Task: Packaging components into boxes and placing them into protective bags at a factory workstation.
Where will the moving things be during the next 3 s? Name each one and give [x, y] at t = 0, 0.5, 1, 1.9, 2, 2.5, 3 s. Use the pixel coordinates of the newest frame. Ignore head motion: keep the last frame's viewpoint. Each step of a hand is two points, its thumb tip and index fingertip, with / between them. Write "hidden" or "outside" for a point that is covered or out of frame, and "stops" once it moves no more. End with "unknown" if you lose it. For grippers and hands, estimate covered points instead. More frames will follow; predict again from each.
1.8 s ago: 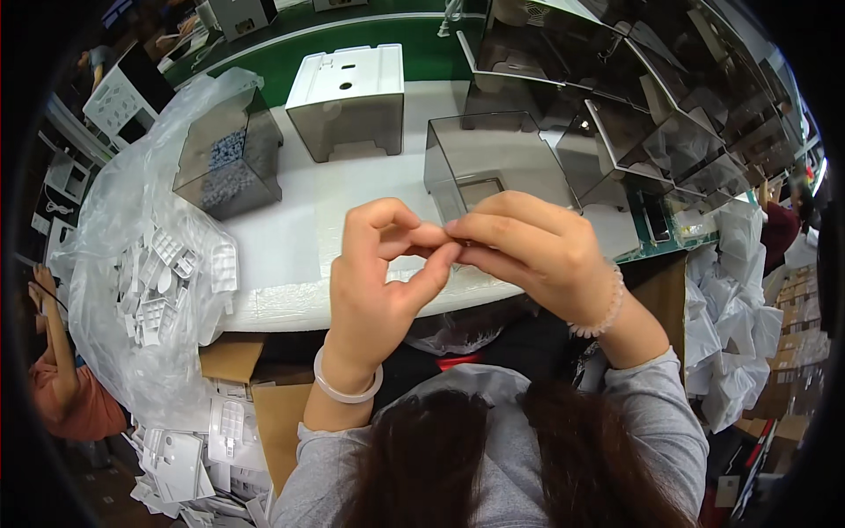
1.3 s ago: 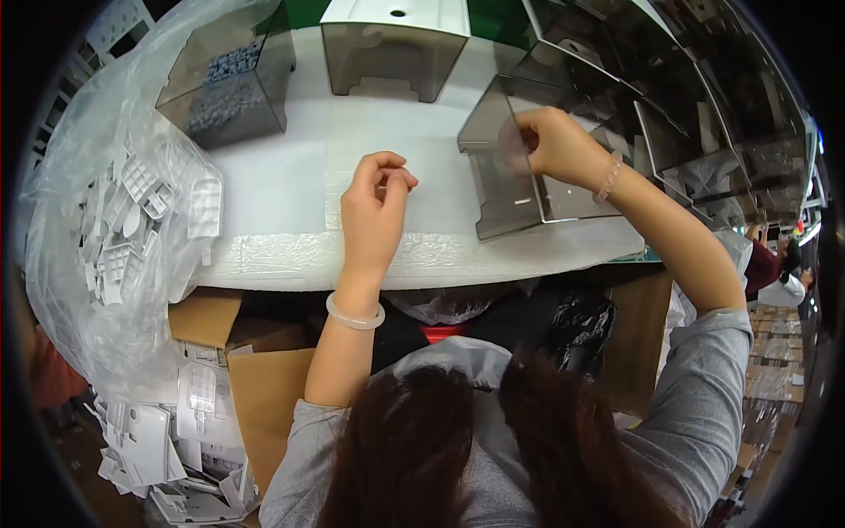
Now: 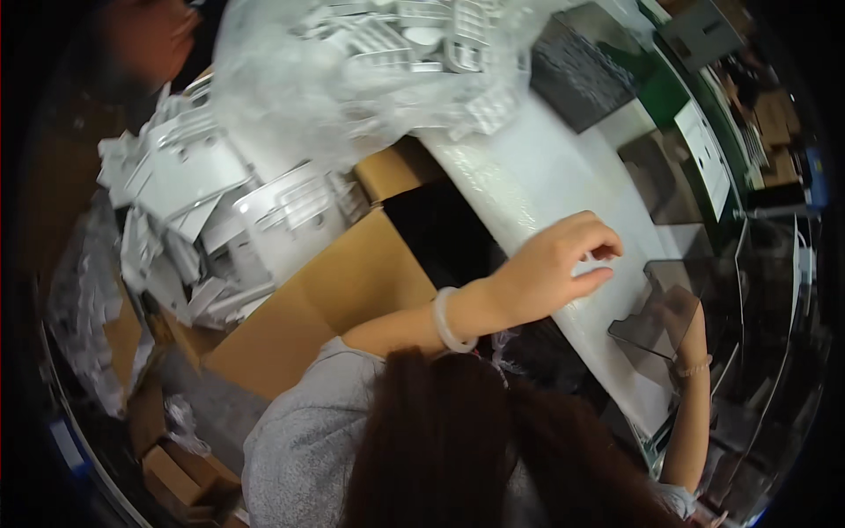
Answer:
smoky transparent tank: [667, 321] [630, 267] stops
white tank lid: [291, 218] [354, 157] [324, 119] [695, 271] [693, 272] [697, 274] [709, 293]
left hand: [604, 261]/[609, 246] [360, 156]/[367, 117] [268, 132]/[274, 91] [637, 175]/[650, 188] [635, 175]/[648, 189] [639, 178]/[654, 194] [650, 282]/[673, 288]
right hand: [661, 308]/[662, 303] [723, 321]/[724, 311] [652, 350]/[651, 344] [624, 322]/[625, 316] [623, 323]/[624, 317] [624, 327]/[625, 321] [626, 331]/[626, 325]

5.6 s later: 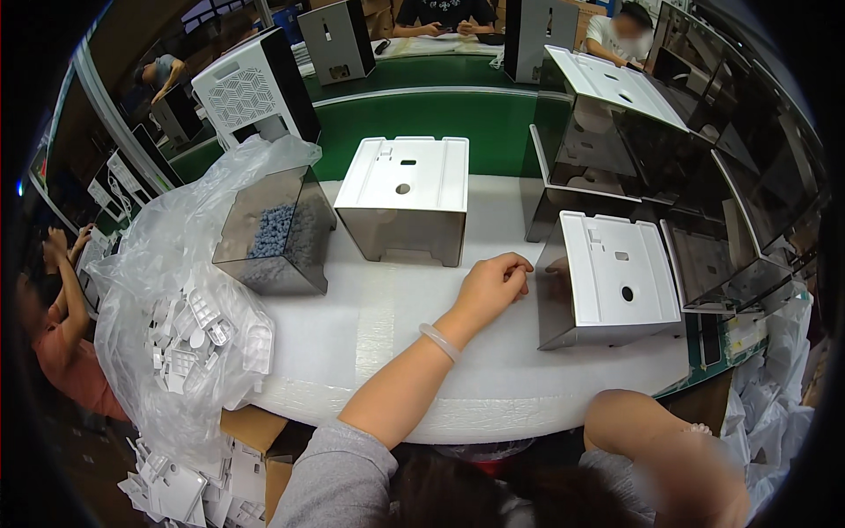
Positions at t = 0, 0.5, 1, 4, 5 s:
smoky tank with white lid: [405, 198] [405, 198] [405, 198] [405, 198] [416, 160]
left hand: [522, 270]/[529, 273] [508, 267]/[514, 272] [498, 271]/[506, 275] [512, 272]/[517, 273] [483, 375]/[480, 383]

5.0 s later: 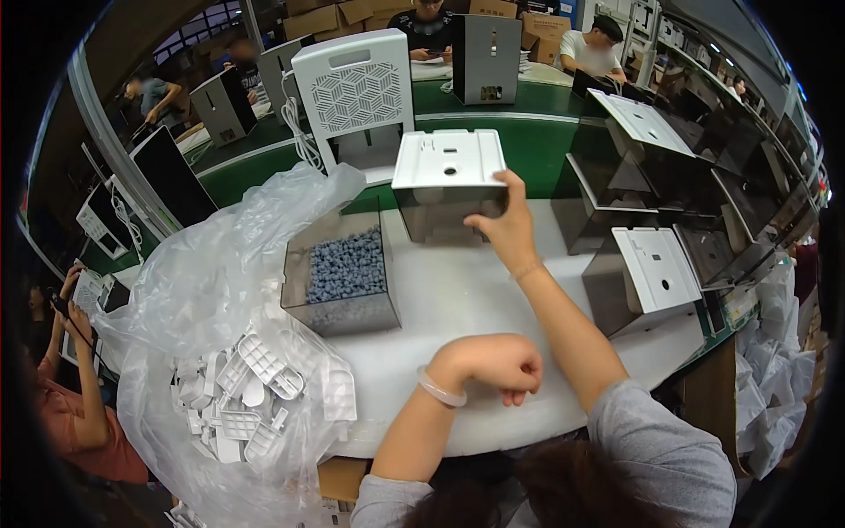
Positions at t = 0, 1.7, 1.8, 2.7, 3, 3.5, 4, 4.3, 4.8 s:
smoky transparent tank: [623, 288] [623, 288] [623, 288] [623, 288] [552, 261] [413, 232] [468, 246] stops
white tank lid: [657, 268] [657, 268] [657, 268] [657, 268] [536, 204] [390, 179] [462, 189] stops
smoky tank with white lid: [449, 185] [453, 130] stops
smoky transparent tank: hidden hidden hidden [722, 389] [700, 378] [752, 382] [524, 352] [521, 292] [533, 254]
white protective plastic bag: hidden hidden hidden [727, 386] [704, 375] [754, 382] [534, 353] [538, 292] [552, 230]
left hand: [530, 383]/[526, 392] [575, 454]/[577, 447] [579, 458]/[582, 450] [510, 285]/[494, 214] [457, 248]/[442, 211] [342, 232]/[316, 202] [416, 261]/[400, 213] [481, 293]/[466, 275] [440, 137]/[441, 146]
right hand: [468, 220]/[496, 176] [407, 200]/[416, 206] [404, 197]/[413, 203] [728, 395]/[738, 410] [705, 398]/[706, 407] [775, 384]/[767, 396] [603, 282]/[588, 284] [611, 245]/[605, 234] [633, 174]/[631, 142]

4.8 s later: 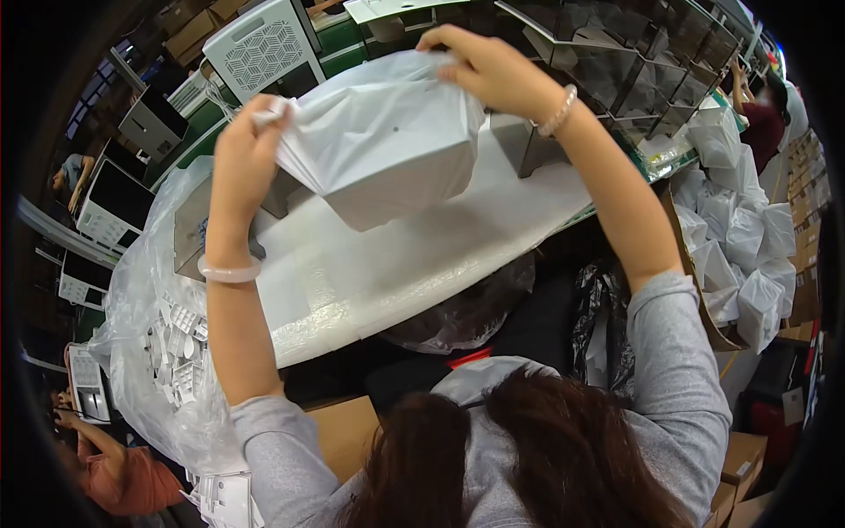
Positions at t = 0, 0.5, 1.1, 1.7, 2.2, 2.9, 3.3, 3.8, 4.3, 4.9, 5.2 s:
smoky transparent tank: [396, 161] [403, 182] [428, 189] [428, 189] [428, 189] [441, 188] [483, 172] [485, 187] stops
white protective plastic bag: [383, 136] [373, 110] [497, 89] [585, 349] [572, 374] hidden hidden hidden hidden hidden hidden
left hand: [269, 108]/[276, 113] [236, 51]/[251, 60] [449, 215]/[393, 107] [531, 309]/[527, 262] [422, 303]/[430, 307] [419, 257]/[425, 229] [230, 197]/[216, 187] [236, 237]/[234, 232] [264, 199]/[251, 182] [422, 189]/[403, 154] [357, 183]/[361, 175]
right hand: [446, 62]/[439, 36] outside [553, 92]/[530, 30] [589, 360]/[588, 341] [577, 336]/[575, 334] [593, 259]/[554, 237] [546, 225]/[563, 174] [543, 213]/[549, 171] [560, 209]/[556, 195] [507, 211]/[498, 193] [492, 189]/[487, 180]

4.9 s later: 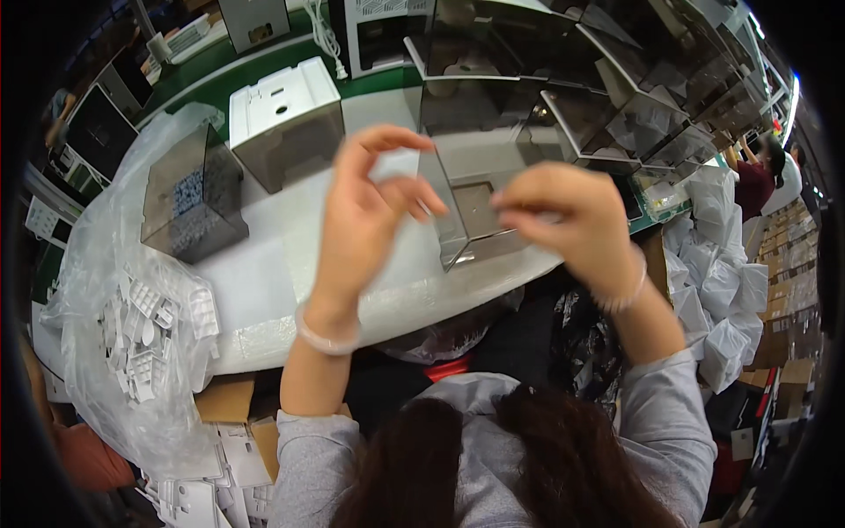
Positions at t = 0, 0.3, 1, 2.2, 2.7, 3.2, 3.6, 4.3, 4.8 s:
white tank lid: hidden hidden hidden [177, 451] [173, 463] [311, 184] [479, 156] [463, 175] [547, 164]
left hand: [421, 182]/[406, 139] [344, 160]/[349, 153] [366, 170]/[367, 147] [172, 426]/[168, 423] [180, 454]/[144, 448] [187, 231]/[188, 182] [320, 173]/[335, 152] [311, 199]/[328, 175] [428, 211]/[459, 166]
right hand: [507, 222]/[502, 201] [487, 193]/[483, 183] [500, 213]/[500, 205] [550, 121]/[542, 118] [585, 182]/[577, 177] [507, 196]/[506, 192] [495, 209]/[496, 204] [498, 220]/[498, 213] [503, 219]/[503, 215]

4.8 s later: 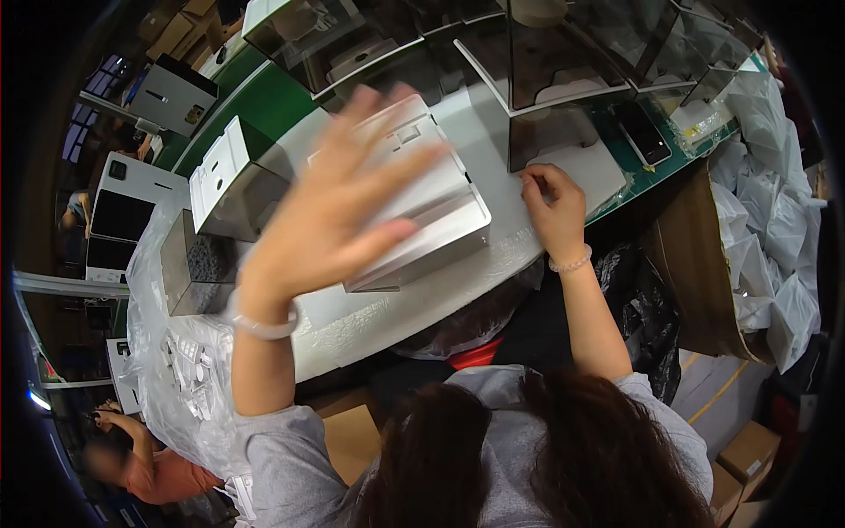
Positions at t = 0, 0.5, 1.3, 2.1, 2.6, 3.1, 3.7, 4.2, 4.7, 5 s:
smoky transparent tank: [416, 253] [441, 220] [457, 175] stops
white tank lid: [403, 191] [400, 196] [431, 138] stops
black and white dehumidifier: hidden [126, 217] [126, 217] [126, 217] [126, 217] [168, 157] [186, 147] [190, 129] [179, 127] [179, 127]
left hand: [402, 216]/[426, 158] [405, 111]/[408, 98] [354, 133]/[359, 112] [205, 216]/[198, 195] [167, 241]/[152, 228] [145, 163]/[121, 150] [155, 136]/[126, 142] [169, 89]/[135, 107] [289, 128]/[261, 94] [340, 182]/[272, 177]
right hand: [527, 179]/[526, 175] [541, 168]/[540, 165] [582, 152]/[577, 150] [625, 166]/[622, 162] [650, 187]/[653, 178] [646, 205]/[648, 195] [636, 209]/[643, 196] [608, 204]/[614, 198] [594, 176]/[593, 175] [587, 164]/[584, 165]

